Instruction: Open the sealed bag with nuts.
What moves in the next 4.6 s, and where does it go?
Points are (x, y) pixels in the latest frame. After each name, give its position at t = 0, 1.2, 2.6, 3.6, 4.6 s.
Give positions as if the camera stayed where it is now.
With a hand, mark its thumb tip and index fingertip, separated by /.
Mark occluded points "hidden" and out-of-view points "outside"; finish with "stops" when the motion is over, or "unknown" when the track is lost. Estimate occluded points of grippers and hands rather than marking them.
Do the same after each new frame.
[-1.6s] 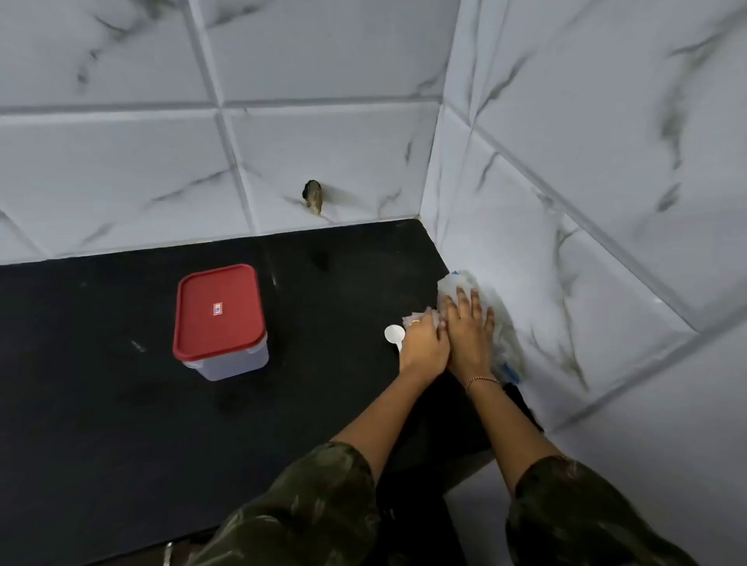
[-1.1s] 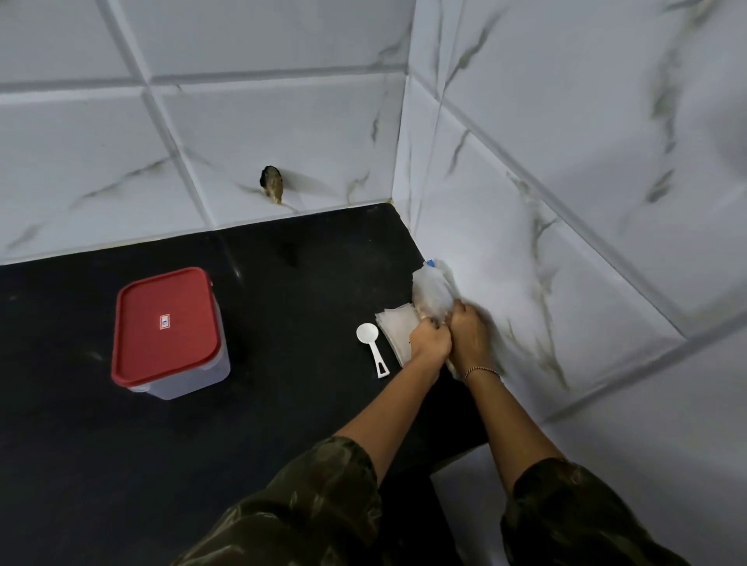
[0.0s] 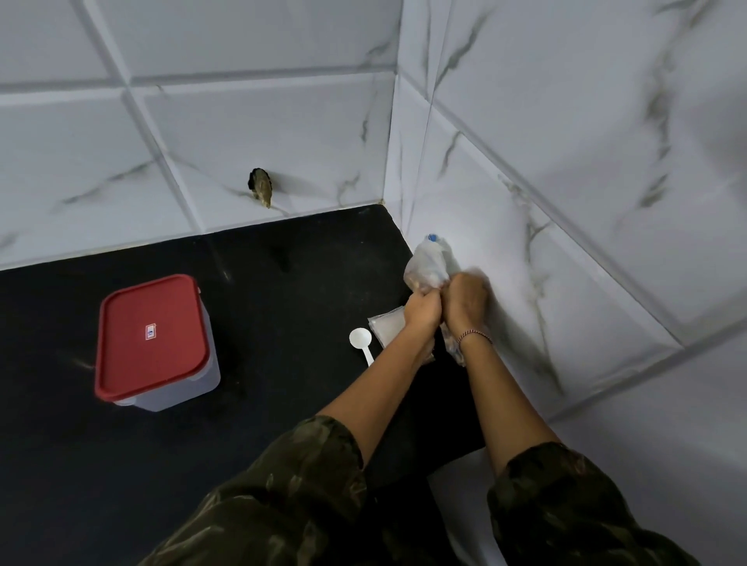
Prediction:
large zip bag of nuts: (437, 292) (296, 359) (295, 350) (286, 365) (292, 362)
left hand: (433, 294)/(441, 302) (285, 346)/(291, 353) (275, 292)/(276, 295) (258, 264)/(270, 275) (258, 263)/(240, 238)
right hand: (456, 288)/(452, 292) (287, 335)/(286, 349) (299, 286)/(283, 286) (269, 270)/(280, 254) (278, 266)/(261, 237)

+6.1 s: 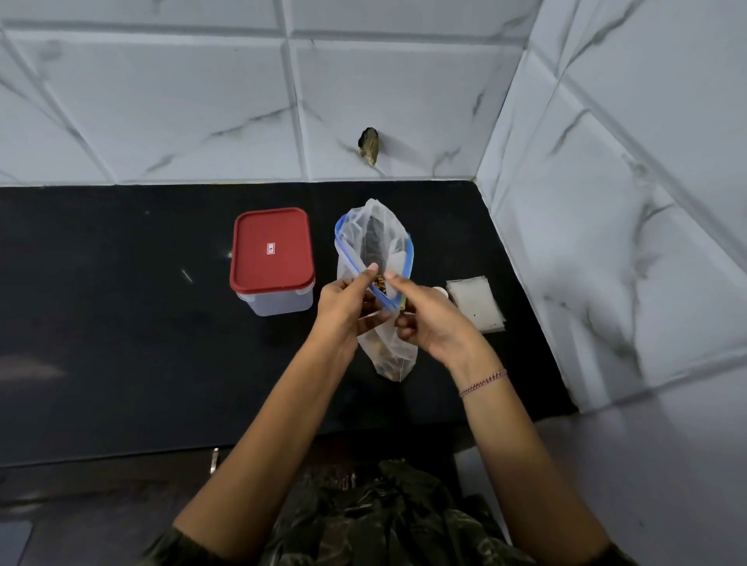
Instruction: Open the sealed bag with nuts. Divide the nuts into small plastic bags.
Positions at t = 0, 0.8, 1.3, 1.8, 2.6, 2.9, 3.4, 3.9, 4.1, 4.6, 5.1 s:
large zip bag of nuts: (379, 292) (388, 296) (390, 296) (385, 299) (384, 304) (386, 306) (390, 303) (387, 307) (391, 306) stops
left hand: (376, 268)/(377, 285) (363, 303)/(376, 296) (384, 251)/(356, 224) (355, 238)/(357, 242) (359, 247)/(354, 253) (360, 255)/(356, 257) (404, 278)/(376, 298) (374, 320)/(365, 310) (370, 326)/(360, 317) (370, 337)/(376, 320) (388, 289)/(343, 280)
right hand: (382, 275)/(379, 294) (409, 321)/(400, 310) (390, 253)/(397, 211) (392, 236)/(388, 229) (396, 244)/(392, 244) (408, 245)/(405, 248) (406, 277)/(426, 285) (397, 329)/(389, 327) (406, 318)/(403, 314) (415, 339)/(409, 320) (425, 288)/(441, 276)

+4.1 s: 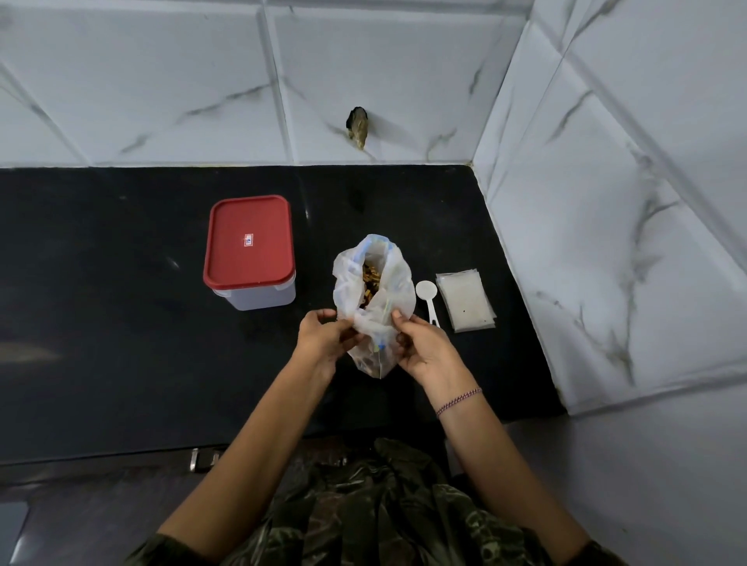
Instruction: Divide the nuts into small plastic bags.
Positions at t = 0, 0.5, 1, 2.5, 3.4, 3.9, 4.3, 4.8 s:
large zip bag of nuts: (373, 305) (375, 307) (376, 309) (377, 329) (374, 330) (381, 324) (374, 325) (370, 330)
left hand: (352, 325)/(341, 316) (352, 336)/(360, 317) (370, 286)/(323, 275) (352, 272)/(352, 275) (370, 354)/(361, 353) (362, 354)/(365, 350) (347, 342)/(353, 326) (333, 328)/(336, 326)
right hand: (389, 317)/(386, 313) (399, 339)/(392, 320) (409, 286)/(427, 273) (385, 267)/(382, 266) (388, 349)/(394, 350) (406, 340)/(397, 333) (410, 334)/(394, 320) (397, 323)/(404, 303)

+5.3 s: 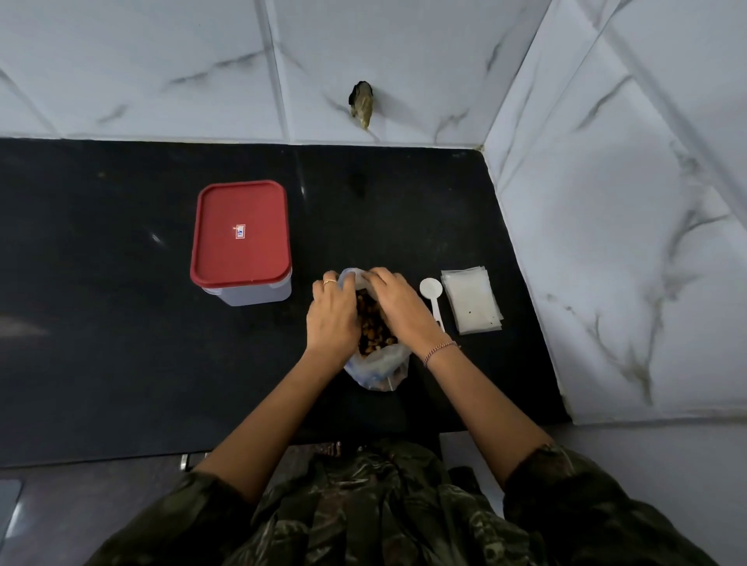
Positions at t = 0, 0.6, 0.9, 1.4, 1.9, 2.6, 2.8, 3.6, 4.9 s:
left hand: (351, 307)/(349, 269) (344, 275)/(346, 276) (342, 268)/(344, 266) (349, 312)/(330, 283) (341, 358)/(345, 357) (329, 355)/(338, 350) (341, 355)/(330, 363) (331, 298)/(327, 298) (360, 277)/(352, 270)
right hand: (377, 298)/(363, 271) (386, 270)/(381, 265) (386, 278)/(381, 273) (391, 311)/(410, 290) (402, 365)/(396, 365) (420, 358)/(407, 356) (419, 348)/(429, 344) (392, 300)/(390, 288) (381, 274)/(373, 272)

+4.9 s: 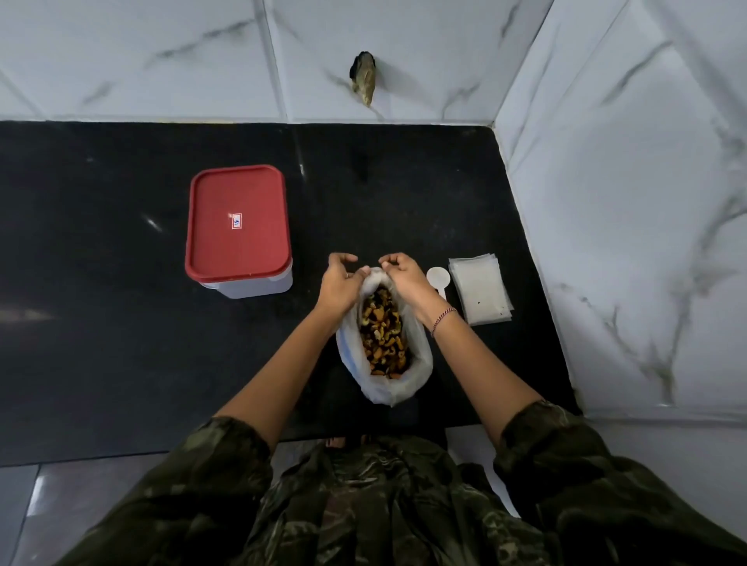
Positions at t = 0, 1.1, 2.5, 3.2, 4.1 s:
left hand: (364, 267)/(355, 260) (362, 384)/(336, 331) (341, 315)/(328, 321) (345, 328)/(362, 328) (344, 292)/(353, 314)
right hand: (386, 263)/(378, 261) (409, 360)/(412, 348) (407, 311)/(407, 299) (426, 314)/(416, 309) (412, 293)/(416, 289)

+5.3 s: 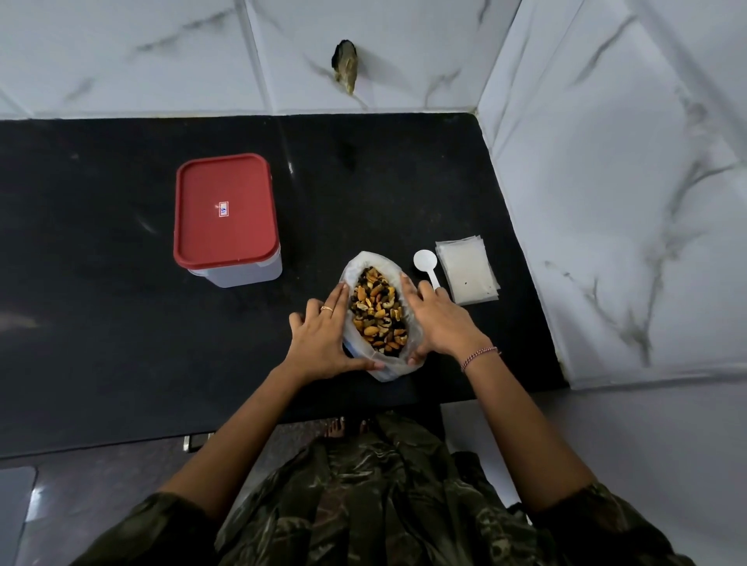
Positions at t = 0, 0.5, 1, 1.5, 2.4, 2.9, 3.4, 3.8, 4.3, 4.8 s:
large zip bag of nuts: (381, 315) (393, 309) stops
small clear plastic bag: (467, 270) (467, 270) (467, 270) (467, 269) (447, 221) (363, 218) (344, 239) (331, 253) (315, 284) (334, 307)
left hand: (382, 367)/(346, 281) (395, 367)/(361, 279) (396, 290)/(354, 242) (443, 246)/(445, 239) (443, 210)/(440, 207) (346, 199)/(341, 192) (332, 212)/(334, 199) (342, 314)/(323, 210) (356, 299)/(340, 265) (371, 328)/(348, 284)
right hand: (406, 359)/(402, 271) (418, 351)/(414, 267) (448, 291)/(463, 251) (472, 261)/(482, 253) (461, 197)/(463, 190) (371, 226)/(356, 209) (330, 255)/(343, 213) (330, 264)/(336, 252) (404, 245)/(406, 229) (435, 272)/(441, 277)

